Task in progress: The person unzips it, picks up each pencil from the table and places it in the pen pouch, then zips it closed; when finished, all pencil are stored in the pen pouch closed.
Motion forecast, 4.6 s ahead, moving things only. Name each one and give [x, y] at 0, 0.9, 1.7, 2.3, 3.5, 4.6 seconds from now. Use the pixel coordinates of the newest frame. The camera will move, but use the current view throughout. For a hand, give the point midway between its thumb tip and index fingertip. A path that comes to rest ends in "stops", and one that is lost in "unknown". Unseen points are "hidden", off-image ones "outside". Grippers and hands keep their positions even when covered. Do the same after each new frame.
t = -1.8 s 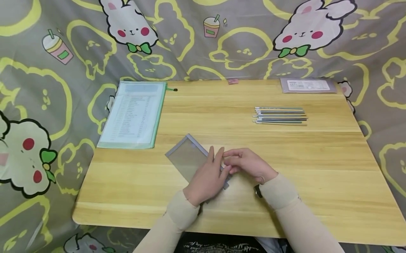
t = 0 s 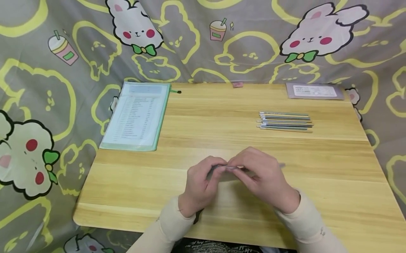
gray mesh zipper pen pouch: [232, 171] [233, 173] [237, 166] [232, 162] [227, 158] [226, 161]
yellow pencil: [285, 130] [285, 130] [285, 130] [285, 130] [284, 136] [267, 140]
left hand: [226, 165] [202, 156] [223, 168] [214, 161] [209, 154] [207, 157]
right hand: [231, 169] [271, 178] [247, 157] [243, 155] [285, 134] [272, 142]

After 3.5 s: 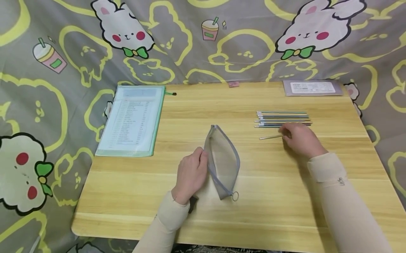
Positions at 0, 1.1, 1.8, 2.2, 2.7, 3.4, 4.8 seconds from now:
gray mesh zipper pen pouch: [223, 162] [222, 165] [220, 166] [220, 166] [217, 167] [219, 169] [221, 171]
yellow pencil: [282, 136] [264, 142] [230, 164] [226, 165] [223, 165] [222, 168] [218, 130]
left hand: [204, 159] [203, 162] [203, 163] [204, 162] [203, 163] [204, 165] [203, 169]
right hand: [283, 134] [269, 144] [230, 160] [225, 162] [221, 161] [221, 162] [283, 125]

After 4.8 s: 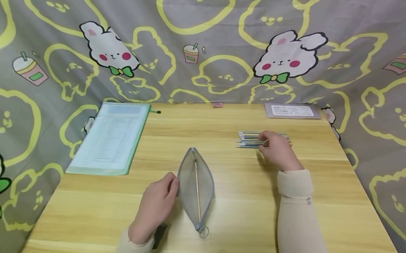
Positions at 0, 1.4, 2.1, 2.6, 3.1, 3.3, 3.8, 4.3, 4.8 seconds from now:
gray mesh zipper pen pouch: [196, 188] [207, 159] [209, 153] [206, 151] [205, 151] [205, 151] [204, 151] stops
teal pencil: [259, 148] [259, 148] [259, 148] [258, 148] [255, 152] [255, 145] [236, 133] [216, 133] [209, 140]
left hand: [177, 185] [193, 148] [194, 145] [193, 142] [191, 142] stops
right hand: [261, 142] [272, 144] [262, 144] [262, 147] [261, 152] [257, 147] [238, 132] [219, 132] [212, 139]

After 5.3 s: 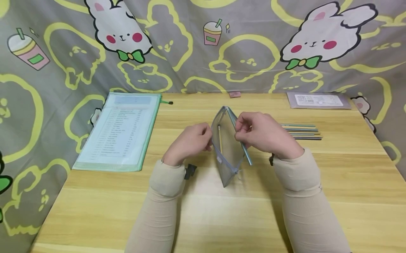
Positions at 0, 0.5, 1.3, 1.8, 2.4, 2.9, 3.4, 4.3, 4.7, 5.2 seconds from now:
teal pencil: [239, 136] [235, 138] [230, 140] [230, 140] [229, 141] [230, 142] [219, 144] stops
dark blue pencil: [298, 138] [298, 138] [298, 138] [298, 138] [298, 138] [298, 138] [298, 138] [298, 138] [288, 138] [289, 139]
right hand: [239, 135] [235, 136] [230, 136] [228, 137] [229, 138] [229, 138] [236, 132] [294, 128] [290, 132] [292, 131]

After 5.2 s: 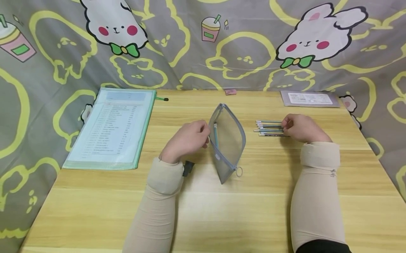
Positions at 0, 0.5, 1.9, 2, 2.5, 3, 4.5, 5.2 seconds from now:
dark blue pencil: [284, 136] [284, 137] [260, 125] [257, 119] [245, 118] [245, 114] [238, 134] [233, 134]
right hand: [286, 128] [287, 130] [257, 119] [254, 112] [245, 119] [247, 116] [234, 130] [229, 130]

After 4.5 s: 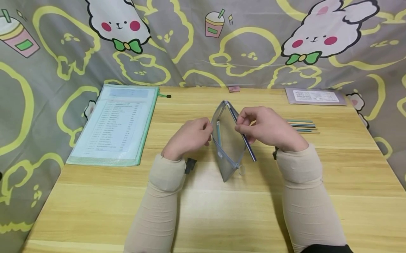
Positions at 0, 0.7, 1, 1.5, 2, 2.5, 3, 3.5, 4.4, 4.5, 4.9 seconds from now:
dark blue pencil: [242, 132] [236, 132] [236, 133] [235, 133] [233, 134] [232, 134] [231, 136] [231, 136] [222, 137] stops
right hand: [237, 128] [232, 127] [232, 128] [232, 129] [231, 129] [230, 130] [230, 130] [230, 129] [241, 122] [246, 120] [272, 113]

